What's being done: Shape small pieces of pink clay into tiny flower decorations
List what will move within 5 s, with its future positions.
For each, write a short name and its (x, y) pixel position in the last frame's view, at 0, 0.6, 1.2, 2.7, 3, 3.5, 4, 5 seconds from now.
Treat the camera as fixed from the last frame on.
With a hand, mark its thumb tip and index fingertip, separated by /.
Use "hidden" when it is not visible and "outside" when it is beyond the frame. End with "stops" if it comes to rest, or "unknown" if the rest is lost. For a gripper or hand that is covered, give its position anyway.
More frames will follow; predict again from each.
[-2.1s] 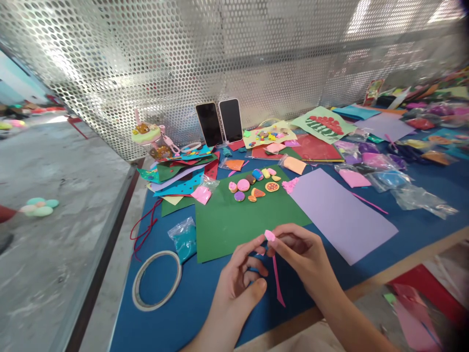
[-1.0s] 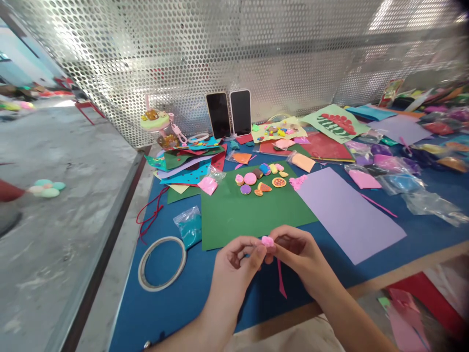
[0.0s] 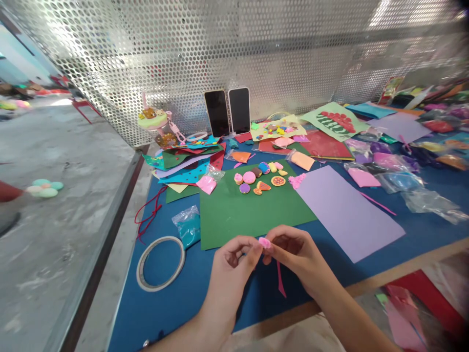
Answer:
pink clay flower: (265, 242) (288, 226) (280, 233) (271, 238) (266, 239) (270, 233) (275, 231) (283, 238)
small pink clay scrap: hidden (266, 242) (267, 241) (256, 245) (254, 244) (255, 252) stops
left hand: (267, 242)/(268, 255) (261, 247)/(265, 245) (266, 243)/(264, 243) (251, 245)/(254, 248) (249, 248)/(253, 249) (250, 245)/(259, 237) (261, 259)/(263, 234) (282, 302)/(273, 247)
right hand: (263, 249)/(265, 247) (287, 231)/(288, 229) (284, 234)/(284, 240) (274, 241)/(273, 245) (270, 243)/(267, 246) (272, 234)/(270, 240) (275, 234)/(273, 243) (279, 246)/(278, 244)

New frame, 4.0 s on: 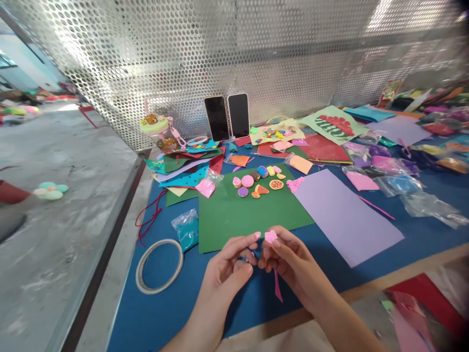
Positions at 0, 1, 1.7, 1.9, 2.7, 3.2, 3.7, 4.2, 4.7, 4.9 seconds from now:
pink clay flower: (270, 236) (278, 242) (274, 247) (273, 244) (273, 246) (275, 249) (278, 245) (288, 234) (292, 234) (295, 240)
small pink clay scrap: (251, 256) (251, 256) (251, 256) (251, 256) (251, 256) (251, 256) (251, 256) (251, 256) (260, 249) (266, 244)
left hand: (256, 263)/(259, 238) (275, 306)/(268, 252) (279, 308)/(270, 254) (277, 309)/(267, 254) (270, 295)/(268, 250) (274, 288)/(271, 253) (270, 281)/(269, 246) (246, 258)/(250, 250) (255, 247)/(256, 253) (260, 242)/(261, 249)
right hand: (270, 239)/(268, 247) (273, 250)/(273, 249) (275, 251)/(275, 255) (278, 248)/(276, 253) (273, 250)/(272, 248) (273, 253)/(272, 249) (275, 247)/(275, 250) (287, 236)/(289, 247) (292, 237)/(291, 245) (292, 242)/(287, 244)

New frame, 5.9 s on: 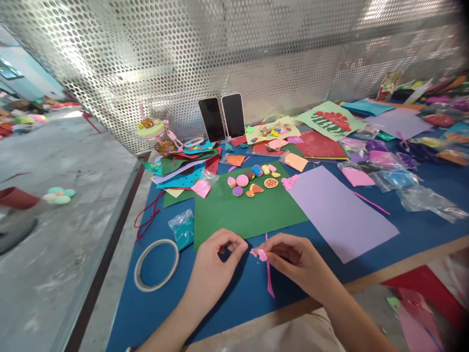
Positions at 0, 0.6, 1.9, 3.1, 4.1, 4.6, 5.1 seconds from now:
pink clay flower: (262, 255) (260, 250) (269, 236) (265, 236) (271, 234) (277, 230) (284, 226)
small pink clay scrap: (254, 252) (255, 243) hidden hidden hidden (261, 251) (263, 248)
left hand: (245, 242)/(246, 251) (235, 239)/(242, 237) (254, 267)/(265, 243) (252, 266)/(263, 241) (256, 268)/(262, 235) (259, 253)/(261, 252) (258, 248)/(259, 249)
right hand: (261, 259)/(260, 259) (264, 247)/(263, 252) (268, 238)/(267, 240) (266, 239)/(263, 236) (266, 240)/(267, 238) (274, 235)/(272, 233) (280, 229)/(277, 231)

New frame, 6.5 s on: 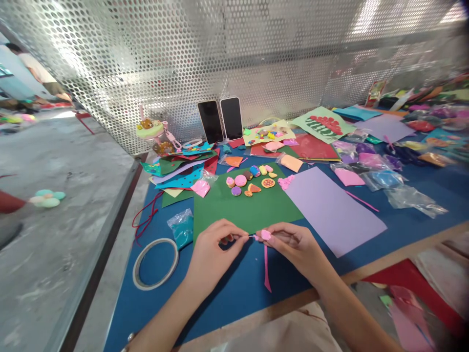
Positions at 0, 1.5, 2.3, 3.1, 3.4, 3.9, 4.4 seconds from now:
pink clay flower: (266, 235) (258, 231) (258, 229) (264, 224) (258, 225) (252, 228) (251, 226)
left hand: (247, 236)/(249, 239) (247, 240)/(256, 230) (250, 241)/(255, 228) (249, 221)/(257, 212) (250, 225)/(261, 222) (243, 223)/(248, 222) (245, 226)/(251, 229)
right hand: (265, 239)/(264, 237) (255, 234)/(253, 233) (257, 233)/(257, 231) (262, 224)/(263, 227) (260, 225)/(260, 228) (255, 229)/(254, 231) (255, 227)/(253, 230)

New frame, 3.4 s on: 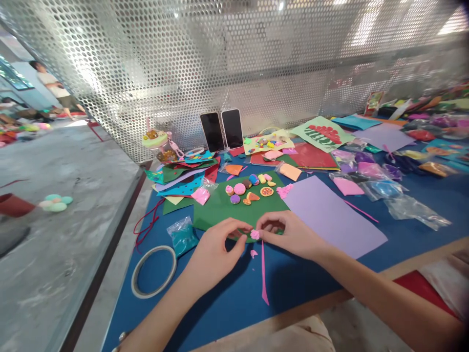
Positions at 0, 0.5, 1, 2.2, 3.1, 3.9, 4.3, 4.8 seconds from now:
pink clay flower: (255, 235) (249, 237) (248, 236) (248, 236) (251, 244) (251, 243) (251, 242) (239, 231)
left hand: (247, 235)/(257, 232) (241, 233)/(245, 232) (242, 235)/(248, 239) (246, 237)/(249, 236) (248, 243)/(253, 242) (251, 243)/(252, 241) (252, 244)/(252, 242) (243, 235)/(239, 232)
right hand: (257, 235)/(257, 238) (252, 238)/(252, 241) (253, 237)/(251, 240) (246, 241)/(251, 239) (249, 248)/(254, 245) (246, 245)/(253, 243) (247, 244)/(251, 244) (250, 250)/(244, 255)

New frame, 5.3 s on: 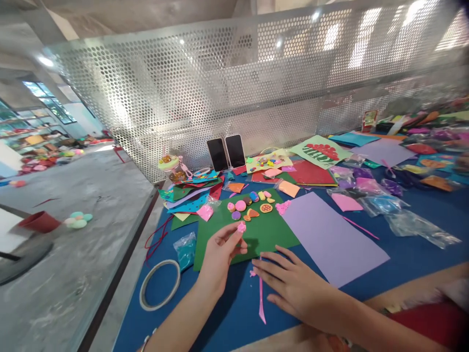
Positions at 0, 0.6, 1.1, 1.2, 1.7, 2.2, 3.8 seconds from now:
pink clay flower: (242, 227) (272, 206) (280, 203) (282, 203) (287, 206) (290, 205) (291, 215)
lavender paper sheet: (332, 236) (330, 238) (334, 267) stops
left hand: (247, 232)/(245, 227) (277, 209)/(274, 208) (285, 208)/(283, 206) (287, 208)/(285, 206) (288, 210)/(288, 205) (285, 208)/(287, 203) (286, 214)/(289, 216)
right hand: (265, 299)/(252, 273) (317, 213)/(309, 199) (308, 211)/(298, 206) (300, 204)/(291, 203) (288, 208)/(285, 211) (292, 206)/(289, 210) (294, 215)/(294, 218)

